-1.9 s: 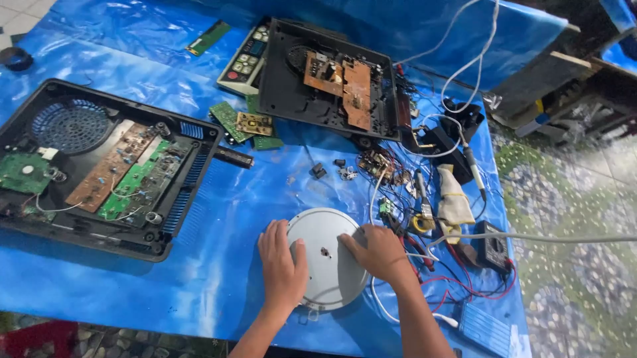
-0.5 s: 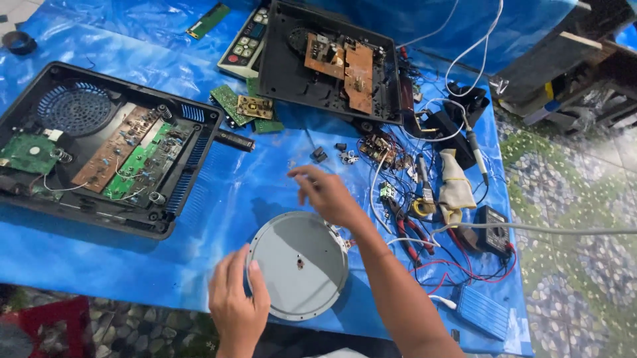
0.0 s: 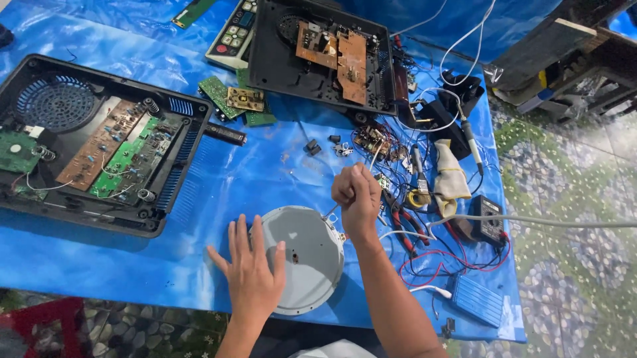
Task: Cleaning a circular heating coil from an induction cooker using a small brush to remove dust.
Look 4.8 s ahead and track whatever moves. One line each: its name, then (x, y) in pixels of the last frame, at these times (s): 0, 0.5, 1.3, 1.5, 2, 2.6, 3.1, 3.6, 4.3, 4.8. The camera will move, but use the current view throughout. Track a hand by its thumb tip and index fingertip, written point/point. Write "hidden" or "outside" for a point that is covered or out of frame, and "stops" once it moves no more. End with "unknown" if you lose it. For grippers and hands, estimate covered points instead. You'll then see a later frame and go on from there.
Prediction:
small screwdriver: (343, 202) (344, 207) (346, 210) (345, 209) (346, 210) (347, 214) (361, 193) (346, 204) (357, 202) (357, 214)
left hand: (281, 245)/(258, 217) (282, 245)/(262, 216) (283, 245)/(261, 216) (282, 246)/(261, 217) (282, 245)/(262, 216) (282, 245)/(261, 216) (283, 245)/(262, 216) (281, 245)/(261, 216) (301, 239)/(293, 213) (308, 238)/(297, 208)
right hand: (355, 170)/(353, 192) (361, 180)/(361, 203) (364, 187)/(365, 208) (365, 184)/(368, 205) (367, 184)/(368, 207) (334, 214)/(327, 214) (350, 186)/(342, 185) (357, 182)/(343, 189) (355, 190)/(357, 194) (348, 207)/(355, 205)

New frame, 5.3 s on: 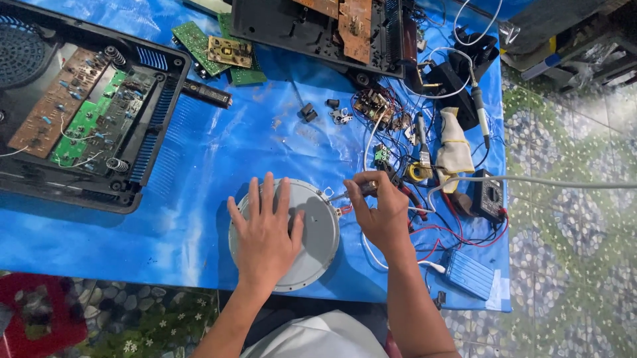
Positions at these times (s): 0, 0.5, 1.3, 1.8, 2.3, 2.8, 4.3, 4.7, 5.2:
small screwdriver: (355, 191) (356, 193) (354, 197) (351, 199) (353, 191) (350, 200) (352, 193) (368, 179) (345, 207)
left hand: (301, 214)/(290, 181) (300, 214)/(290, 181) (304, 212)/(291, 180) (304, 212)/(292, 180) (303, 212)/(291, 180) (304, 211)/(292, 180) (306, 196)/(303, 177) stops
right hand: (347, 183)/(354, 183) (350, 184)/(357, 187) (339, 200)/(342, 197) (343, 207)/(342, 195) (350, 191)/(358, 182) (345, 205)/(342, 198) (351, 196)/(351, 182) (358, 186)/(353, 179) (337, 207)/(330, 200)

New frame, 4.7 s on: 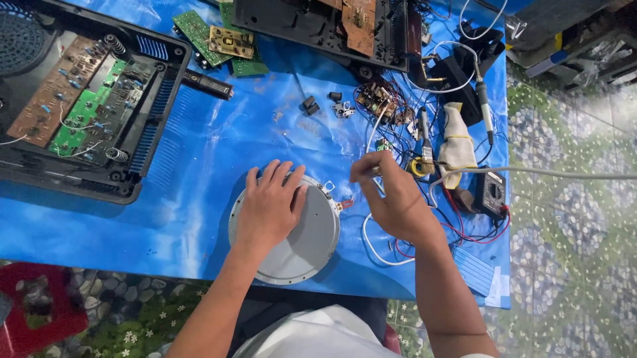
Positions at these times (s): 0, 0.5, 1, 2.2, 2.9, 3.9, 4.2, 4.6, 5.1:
small screwdriver: (370, 172) (347, 200) (343, 196) (351, 184) (353, 188) (361, 167) (355, 176) (345, 173) (340, 173)
left hand: (306, 188)/(305, 170) (306, 186)/(304, 170) (306, 185)/(305, 169) (305, 185)/(304, 169) (337, 208)/(338, 183) (343, 224)/(346, 189) (342, 219)/(340, 193) (341, 230)/(343, 198) (343, 231)/(343, 197)
right hand: (360, 179)/(355, 172) (338, 200)/(331, 194) (330, 198)/(329, 192) (339, 191)/(333, 182) (338, 189)/(332, 176) (351, 162)/(339, 156) (363, 155)/(347, 159) (350, 154)/(338, 159) (358, 151)/(343, 167)

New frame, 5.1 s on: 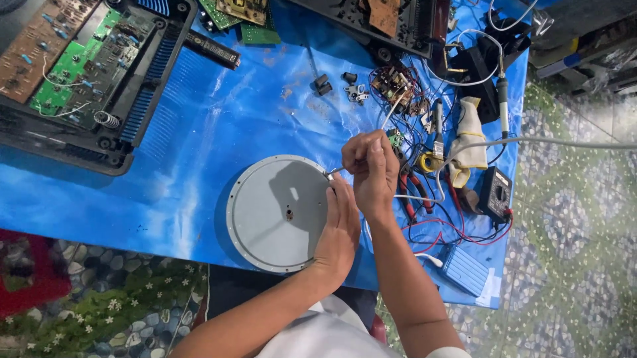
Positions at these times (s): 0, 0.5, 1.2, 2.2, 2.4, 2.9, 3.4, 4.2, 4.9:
right hand: (378, 142)/(358, 157) (380, 140)/(366, 156) (377, 150)/(364, 163) (351, 158)/(361, 138) (345, 168)/(347, 158) (350, 172)/(349, 173) (343, 165)/(350, 151) (345, 165)/(347, 158) (349, 165)/(350, 155)

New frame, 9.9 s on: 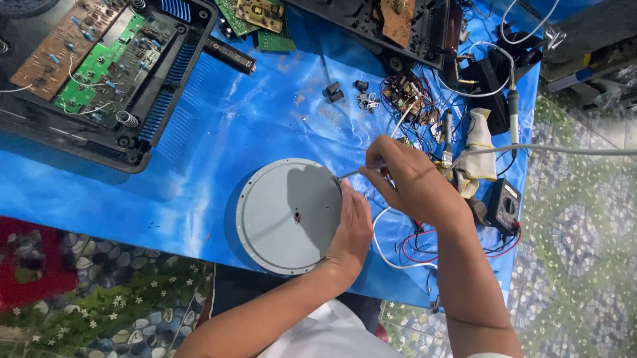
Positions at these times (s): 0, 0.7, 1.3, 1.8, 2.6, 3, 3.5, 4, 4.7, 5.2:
small screwdriver: (368, 168) (364, 172) (366, 167) (355, 174) (395, 111) (390, 101) (388, 101) (368, 185) (369, 201) (380, 197)
small metal mounting bracket: (339, 180) (339, 180) (339, 180) (336, 178) (373, 118) (369, 109) (367, 104) hidden hidden hidden
left hand: (357, 214)/(355, 195) (358, 214)/(354, 194) (353, 219)/(356, 196) (355, 221)/(362, 196) (365, 217)/(365, 194) (363, 219)/(364, 195) (361, 220)/(366, 194) (350, 213)/(347, 187) (259, 217)/(243, 188) (228, 213)/(218, 183)
right hand: (364, 171)/(367, 162) (360, 174)/(362, 166) (358, 173)/(362, 163) (337, 178)/(336, 170) (383, 113)/(377, 109) (379, 103)/(372, 90) (377, 98)/(376, 86) (356, 192)/(353, 182) (351, 203)/(353, 204) (349, 193)/(364, 192)

